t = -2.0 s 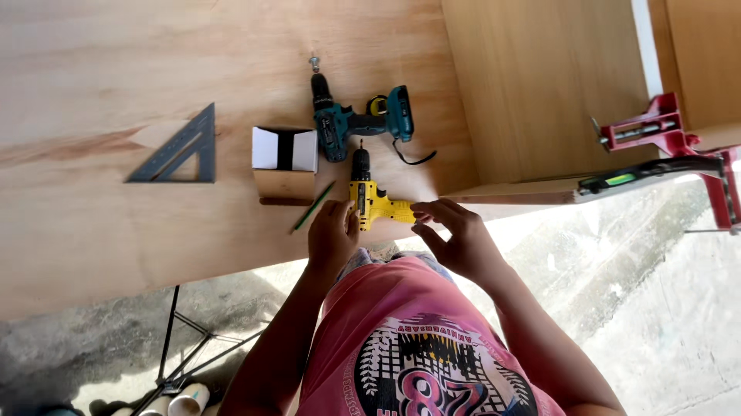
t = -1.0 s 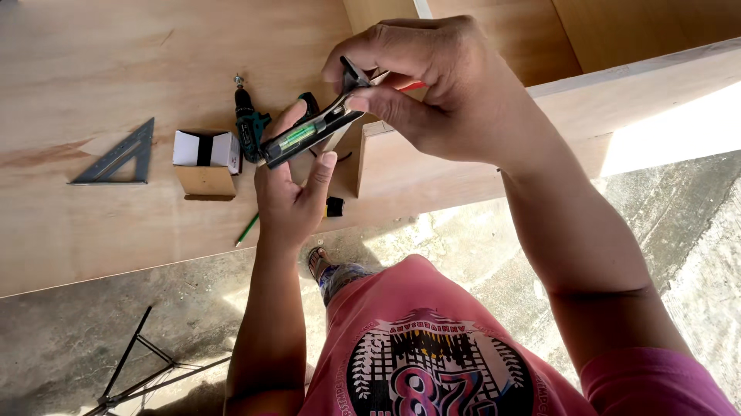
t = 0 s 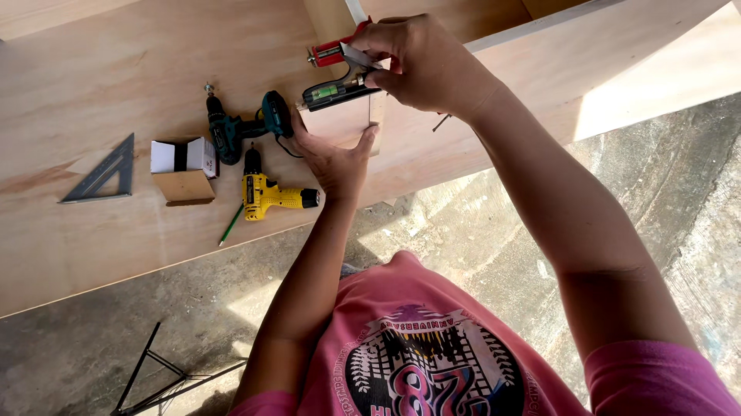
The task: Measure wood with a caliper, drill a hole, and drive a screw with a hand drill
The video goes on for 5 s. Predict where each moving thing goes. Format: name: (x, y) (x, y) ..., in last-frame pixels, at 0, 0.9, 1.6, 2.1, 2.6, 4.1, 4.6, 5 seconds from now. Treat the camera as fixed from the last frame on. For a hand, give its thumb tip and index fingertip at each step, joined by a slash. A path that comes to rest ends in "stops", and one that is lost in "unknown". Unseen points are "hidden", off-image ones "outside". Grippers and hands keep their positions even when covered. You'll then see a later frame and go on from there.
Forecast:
combination square with black head and steel ruler: (357, 89) (360, 88) (361, 98) (361, 98) (362, 99) (383, 107) stops
teal cordless drill: (237, 129) (237, 129) (237, 129) (237, 129) (237, 129) (237, 129) (230, 133) (275, 251)
left hand: (374, 130)/(294, 112) (372, 132)/(296, 118) (371, 149)/(304, 141) (370, 157)/(311, 149) (375, 157)/(316, 159) (272, 236)/(260, 217) (260, 218)/(259, 192) (260, 198)/(250, 174)
right hand: (374, 79)/(360, 63) (397, 84)/(377, 57) (406, 216)/(390, 192) (390, 90)/(365, 40) (381, 95)/(389, 78) (239, 158)/(218, 141) (241, 143)/(223, 113) (260, 246)/(257, 231)

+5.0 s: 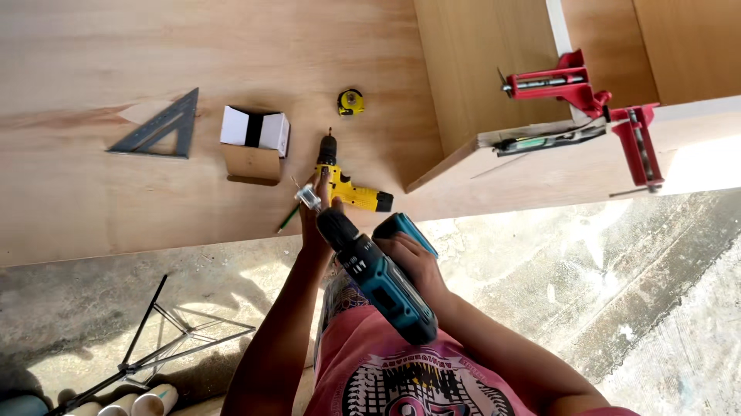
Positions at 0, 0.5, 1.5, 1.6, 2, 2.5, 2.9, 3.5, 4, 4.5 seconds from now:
teal cordless drill: (388, 277) (534, 294) (503, 264) (502, 264) (500, 263) stops
left hand: (346, 196)/(342, 168) (456, 225)/(449, 221) (506, 220)/(481, 204) (507, 219)/(479, 200) (505, 220)/(471, 195) (500, 216)/(467, 185) stops
right hand: (371, 268)/(368, 249) (518, 291)/(522, 280) (498, 263)/(506, 247) (498, 263)/(506, 246) (497, 260)/(506, 243) (498, 256)/(504, 238) stops

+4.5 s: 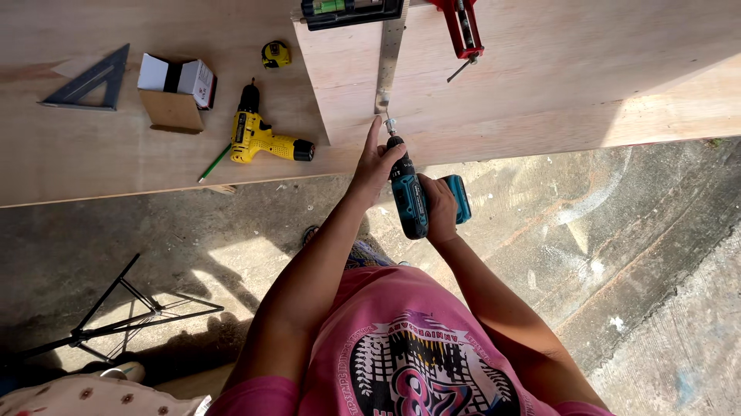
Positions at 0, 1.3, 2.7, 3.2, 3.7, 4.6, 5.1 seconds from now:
combination square with black head and steel ruler: (390, 22) (390, 22) (209, 108) (256, 53) (246, 51) stops
teal cordless drill: (411, 198) (409, 196) (416, 193) (421, 213) (405, 200) stops
left hand: (403, 145)/(377, 119) (385, 133)/(365, 124) (177, 94)/(183, 99) (240, 34)/(225, 50) (293, 104)/(300, 55) (355, 101)/(340, 78) (354, 102)/(338, 79)
right hand: (413, 196)/(416, 175) (413, 193)/(414, 178) (420, 194)/(416, 178) (419, 207)/(420, 197) (401, 195)/(409, 179) (401, 194)/(405, 181) (396, 198)/(398, 189)

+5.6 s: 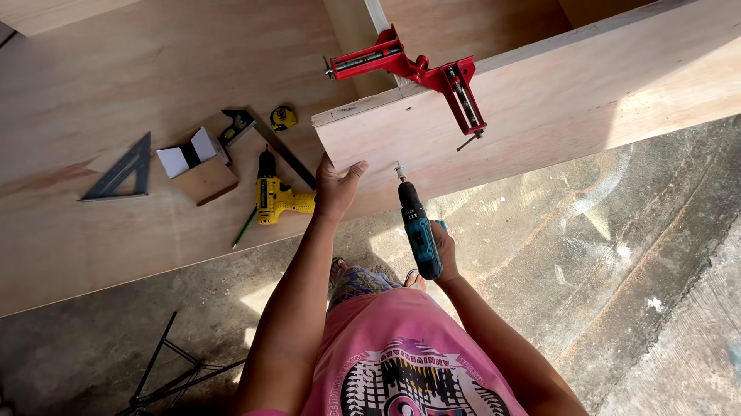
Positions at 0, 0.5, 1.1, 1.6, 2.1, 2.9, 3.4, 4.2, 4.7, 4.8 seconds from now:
teal cordless drill: (420, 238) (422, 234) (421, 230) (423, 228) (424, 227) (425, 228) (420, 267) (167, 235) (141, 234) (141, 234)
left hand: (366, 163)/(349, 144) (365, 163)/(348, 145) (365, 163)/(348, 145) (366, 162)/(350, 142) (367, 162)/(348, 140) (366, 164)/(346, 140) (349, 171)/(323, 152) (99, 252)/(94, 244) (202, 161)/(206, 166) (204, 156)/(207, 160)
right hand: (414, 238)/(416, 229) (418, 231)/(419, 229) (417, 227)/(418, 225) (417, 225)/(419, 226) (418, 224)/(420, 226) (420, 226)/(424, 228) (415, 274)/(415, 261) (169, 240)/(138, 220) (243, 203)/(224, 194) (282, 223)/(270, 195)

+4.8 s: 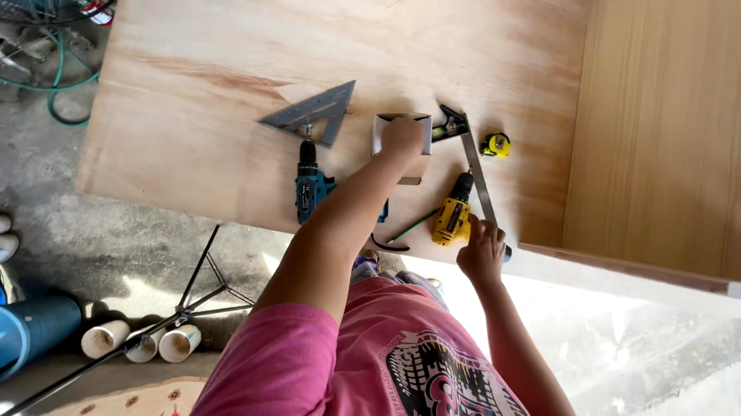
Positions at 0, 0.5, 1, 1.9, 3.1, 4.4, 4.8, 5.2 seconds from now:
yellow cordless drill: (456, 218) (457, 219) (461, 231) (486, 261) (603, 374) (574, 328) stops
small black screw: hidden hidden hidden hidden (565, 284) (604, 263) (604, 255) (603, 254)
left hand: (410, 137)/(410, 142) (404, 124)/(401, 132) (405, 124)/(404, 131) (391, 122)/(399, 126) (573, 287)/(574, 285) (609, 270)/(602, 255) (609, 262)/(601, 248) (607, 259)/(602, 252)
right hand: (473, 253)/(470, 218) (467, 244)/(476, 210) (466, 258)/(475, 225) (491, 289)/(497, 261) (593, 383)/(610, 366) (584, 340)/(593, 336) (588, 335)/(597, 332) (584, 330)/(593, 327)

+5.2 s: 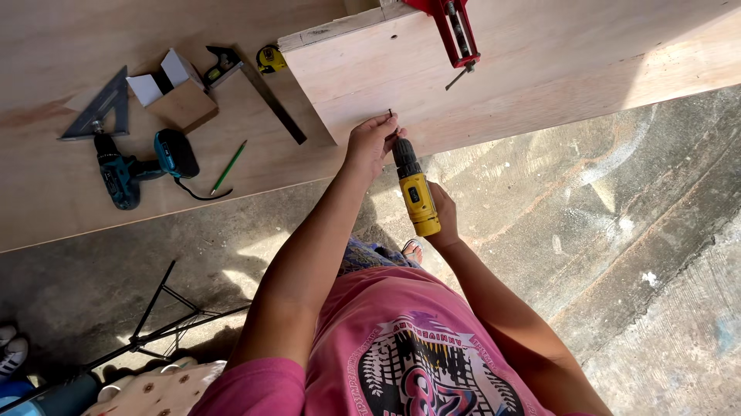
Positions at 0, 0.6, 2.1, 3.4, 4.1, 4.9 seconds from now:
yellow cordless drill: (418, 196) (416, 195) (423, 204) (417, 218) (419, 196) (413, 185)
small black screw: (391, 114) (393, 115) (403, 127) hidden (398, 131) (394, 109)
left hand: (393, 117)/(394, 113) (396, 114)/(394, 113) (357, 136)/(342, 134) (326, 109)/(352, 113) unknown
right hand: (411, 197)/(418, 189) (410, 194)/(415, 197) (407, 196)/(416, 193) (393, 187)/(406, 180) (411, 188)/(415, 192) (411, 186)/(416, 188)

